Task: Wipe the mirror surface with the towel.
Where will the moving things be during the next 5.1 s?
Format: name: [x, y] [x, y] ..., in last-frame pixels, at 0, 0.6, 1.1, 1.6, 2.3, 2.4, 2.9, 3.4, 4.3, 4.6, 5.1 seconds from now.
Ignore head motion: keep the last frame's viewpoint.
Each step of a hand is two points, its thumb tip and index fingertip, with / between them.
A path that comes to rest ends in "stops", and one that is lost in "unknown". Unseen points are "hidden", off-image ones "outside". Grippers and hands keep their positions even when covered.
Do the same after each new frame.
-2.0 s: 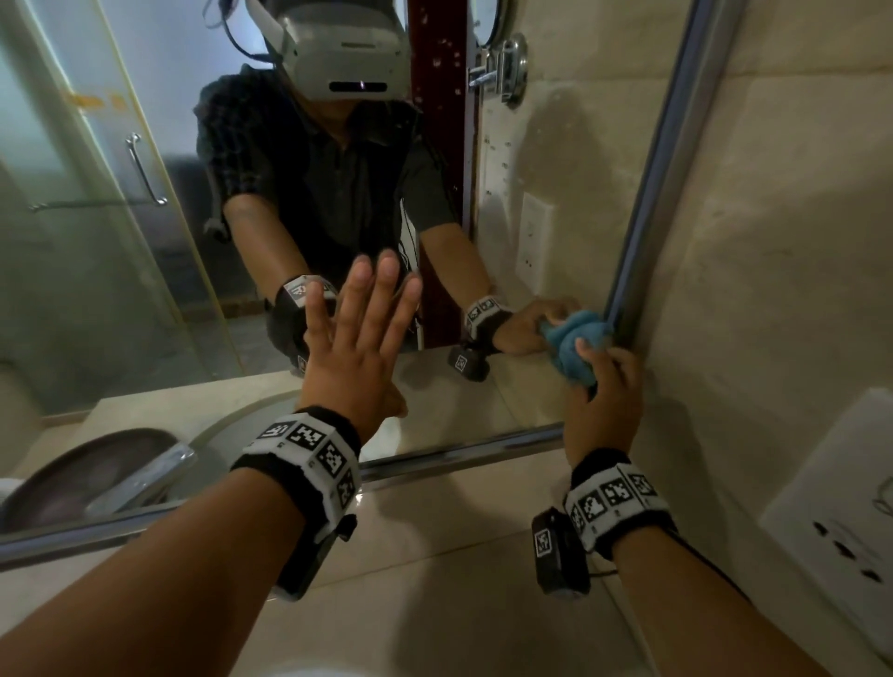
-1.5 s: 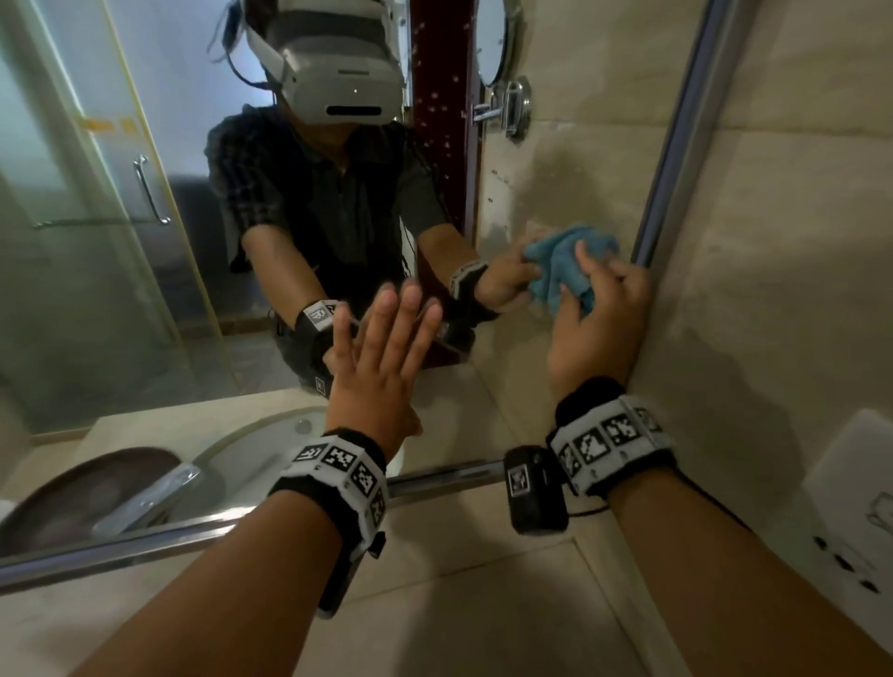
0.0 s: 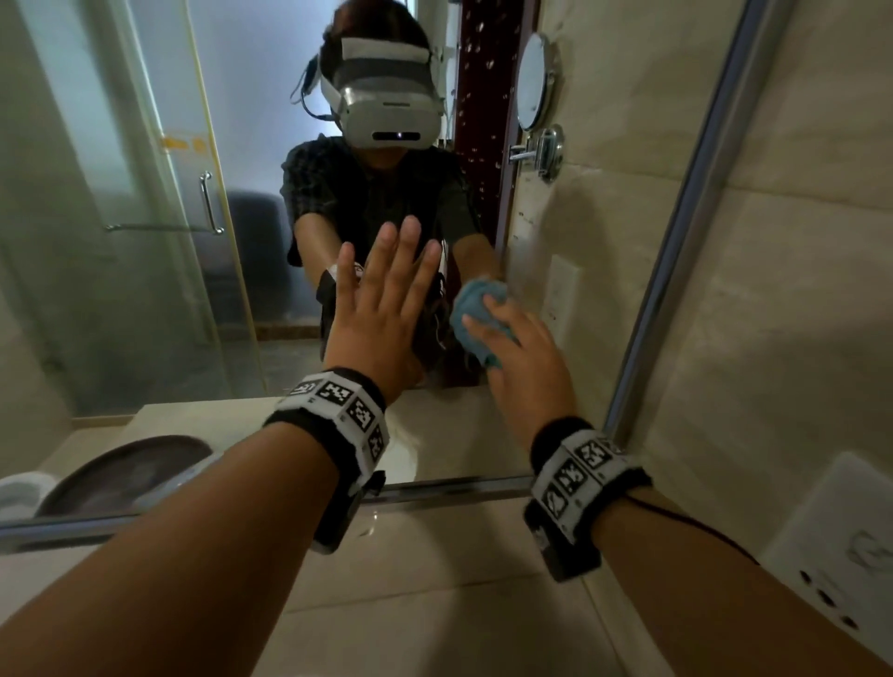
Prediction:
blue towel: [483, 318] [548, 263] [620, 253] [555, 264] [494, 190] [465, 240] [460, 234] [453, 193] [497, 192] [500, 214] [633, 172]
left hand: [432, 362]/[422, 241] [437, 375]/[418, 242] [435, 382]/[418, 245] [439, 379]/[418, 242] [417, 307]/[402, 157] [429, 283]/[414, 124] [437, 282]/[410, 119] [439, 301]/[404, 118] [434, 294]/[410, 116] [436, 298]/[408, 118] [441, 299]/[411, 121]
right hand: [502, 360]/[476, 319] [565, 292]/[553, 250] [612, 274]/[624, 238] [564, 302]/[551, 253] [506, 239]/[478, 197] [490, 276]/[452, 247] [446, 273]/[454, 213] [467, 251]/[435, 185] [529, 223]/[496, 180] [520, 255]/[484, 206] [638, 198]/[630, 139]

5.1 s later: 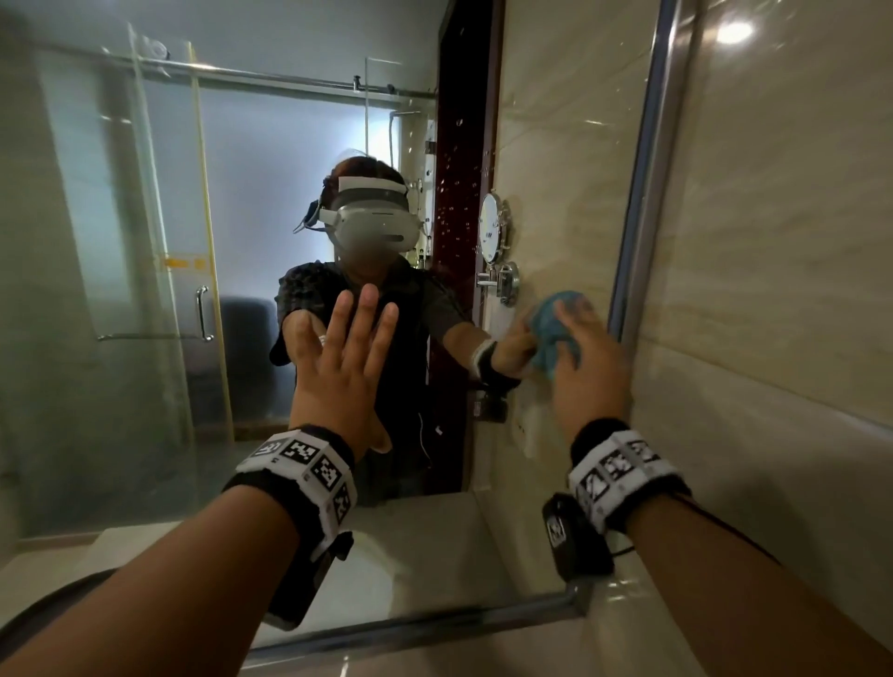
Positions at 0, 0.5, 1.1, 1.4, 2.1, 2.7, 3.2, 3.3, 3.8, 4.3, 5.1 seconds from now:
blue towel: [561, 328] [539, 297] [412, 282] [426, 229] [397, 271] [416, 253] [450, 256] [541, 224] [504, 242] [486, 270] [522, 289]
left hand: [406, 436]/[377, 301] [402, 435]/[378, 301] [372, 339]/[343, 216] [392, 358]/[346, 209] [394, 355]/[340, 210] [394, 359]/[346, 214] [408, 339]/[386, 185] [406, 345]/[388, 187] [412, 346]/[386, 188] stops
right hand: [568, 348]/[555, 304] [538, 313]/[541, 270] [428, 329]/[391, 273] [439, 263]/[409, 212] [423, 299]/[378, 262] [425, 295]/[397, 244] [464, 279]/[444, 249] [533, 228]/[537, 193] [504, 269]/[490, 221] [501, 304]/[470, 253] [530, 319]/[508, 268]

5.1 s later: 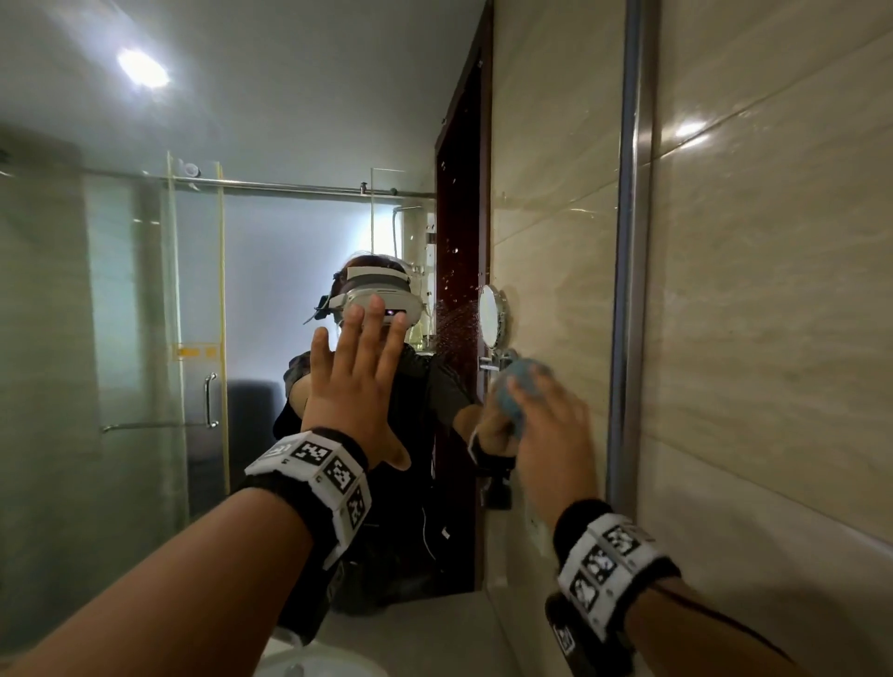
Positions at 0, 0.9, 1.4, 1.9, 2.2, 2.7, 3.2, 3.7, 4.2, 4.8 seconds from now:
blue towel: [522, 391] [394, 312] [386, 288] [426, 249] [432, 270] [479, 270] [473, 296] [474, 322] [556, 310] [583, 302]
left hand: [424, 451]/[390, 309] [387, 377]/[347, 239] [390, 379]/[346, 238] [390, 385]/[346, 236] [391, 384]/[345, 236] [391, 387]/[348, 237] [393, 387]/[348, 237] stops
right hand: [532, 420]/[507, 371] [411, 369]/[374, 323] [403, 322]/[374, 293] [428, 275]/[410, 249] [446, 294]/[420, 261] [484, 284]/[466, 251] [481, 326]/[463, 283] [480, 349]/[456, 317] [569, 325]/[557, 281] [589, 306]/[595, 263]

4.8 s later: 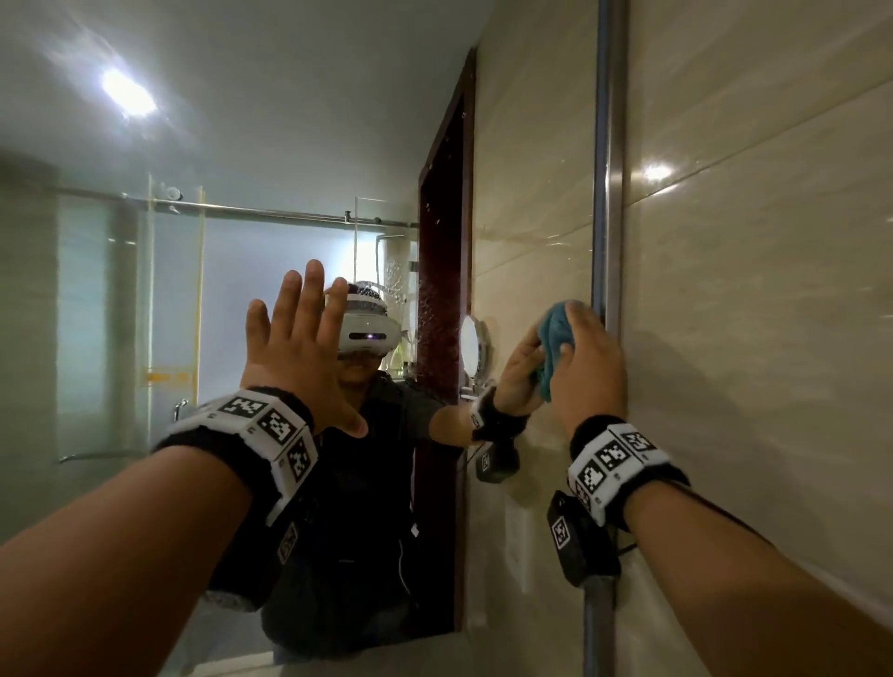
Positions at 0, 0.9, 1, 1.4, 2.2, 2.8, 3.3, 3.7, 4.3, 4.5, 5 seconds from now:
blue towel: [561, 339] [417, 260] [381, 320] [387, 284] [415, 319] [420, 314] [421, 358] [402, 386] [420, 221] [403, 220] [408, 201]
left hand: [379, 424]/[330, 273] [375, 421]/[323, 276] [376, 417]/[323, 273] [376, 418]/[321, 275] [375, 420]/[329, 275] [376, 422]/[325, 275] [378, 423]/[328, 276] [378, 419]/[330, 273] [391, 317]/[349, 167] stops
right hand: [567, 343]/[572, 302] [422, 296]/[397, 248] [395, 376]/[358, 324] [394, 342]/[364, 296] [428, 344]/[391, 309] [432, 341]/[400, 295] [442, 388]/[406, 342] [425, 446]/[374, 390] [433, 238]/[405, 196] [410, 251]/[380, 218] [422, 205]/[396, 182]

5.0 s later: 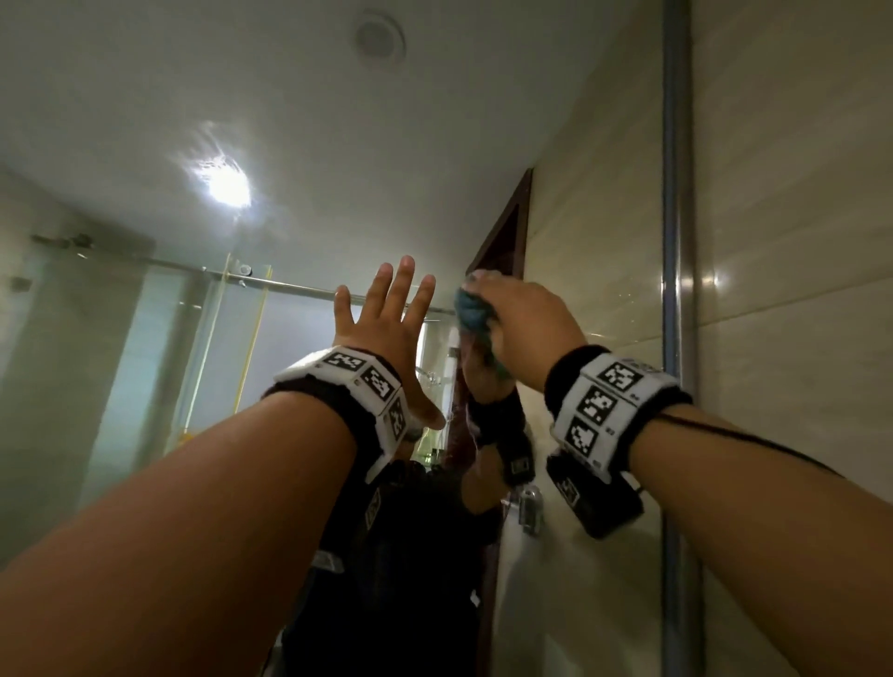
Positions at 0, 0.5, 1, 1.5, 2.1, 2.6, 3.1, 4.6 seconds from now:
blue towel: [477, 307] [482, 282] [456, 308] [508, 286] [496, 307] [517, 266] [517, 268] [522, 313]
right hand: [491, 312]/[466, 288] [489, 308]/[478, 255] [457, 344]/[449, 283] [521, 291]/[501, 258] [519, 315]/[491, 285] [522, 278]/[512, 247] [538, 277]/[529, 244] [536, 327]/[514, 292]

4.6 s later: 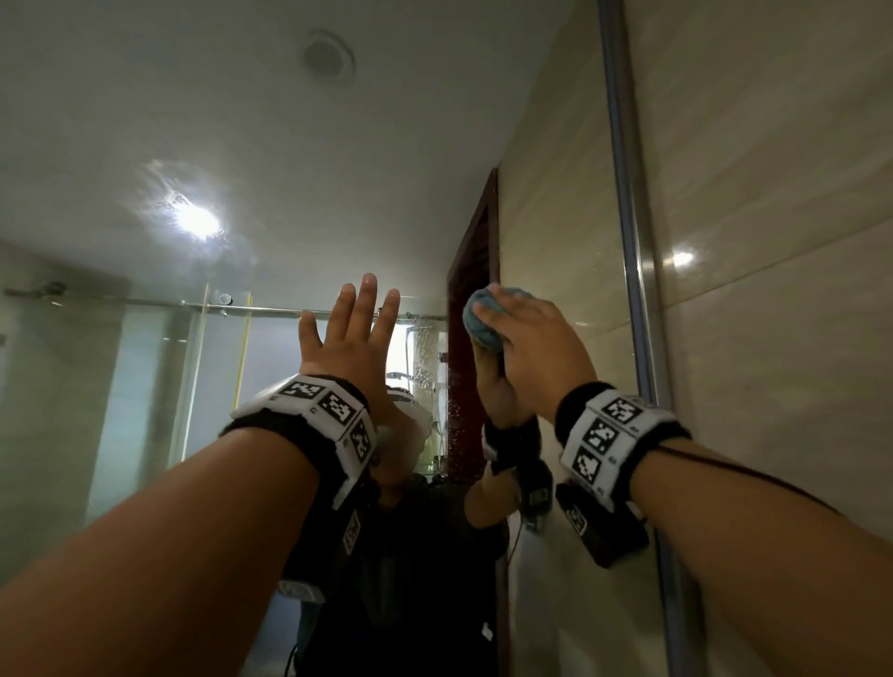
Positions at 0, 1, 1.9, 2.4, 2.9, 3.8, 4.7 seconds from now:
blue towel: [490, 317] [596, 311] [499, 322] [428, 353] [434, 400] [440, 483] [508, 421]
left hand: [427, 434]/[389, 286] [421, 428]/[387, 289] [426, 434]/[388, 288] [427, 428]/[389, 289] [430, 431]/[390, 295] [422, 509]/[384, 349] [457, 580]/[434, 414]
right hand: [505, 329]/[480, 297] [616, 331]/[597, 284] [507, 342]/[493, 296] [425, 400]/[403, 373] [434, 455]/[402, 416] [431, 530]/[400, 502] [517, 453]/[494, 405]

